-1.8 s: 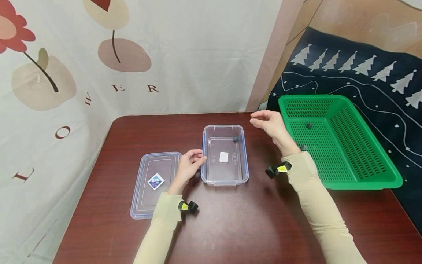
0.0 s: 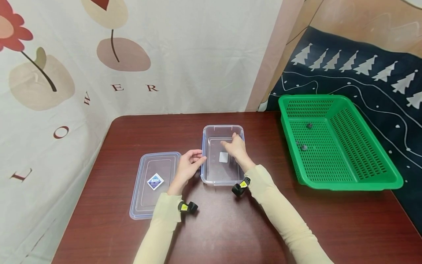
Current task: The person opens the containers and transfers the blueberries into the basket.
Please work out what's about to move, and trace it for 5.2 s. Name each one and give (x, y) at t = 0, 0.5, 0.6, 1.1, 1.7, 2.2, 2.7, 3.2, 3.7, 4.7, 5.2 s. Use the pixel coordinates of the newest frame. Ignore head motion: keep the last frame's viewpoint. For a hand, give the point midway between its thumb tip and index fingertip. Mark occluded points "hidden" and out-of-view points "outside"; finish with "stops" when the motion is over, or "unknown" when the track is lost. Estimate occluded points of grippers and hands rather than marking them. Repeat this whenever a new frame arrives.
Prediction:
dark blueberry: hidden (226, 140) (225, 141) (224, 141) (222, 141) (220, 140) (219, 140) (219, 140) (221, 134) (278, 115) (312, 119)
right hand: (223, 137) (220, 139) (219, 139) (220, 137) (215, 139) (214, 139) (212, 140) (213, 140) (215, 134) (275, 115) (308, 119)

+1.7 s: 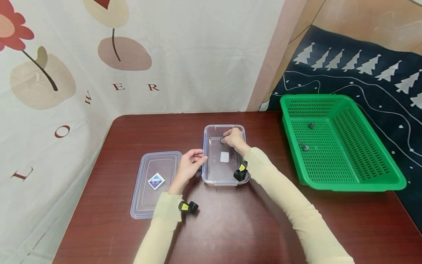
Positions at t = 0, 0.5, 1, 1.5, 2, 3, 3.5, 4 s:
dark blueberry: (223, 141) (221, 139) (220, 140) (220, 140) (222, 133) (279, 115) (314, 119) (327, 123)
right hand: (216, 139) (215, 139) (213, 139) (214, 140) (216, 133) (276, 115) (310, 119) (324, 123)

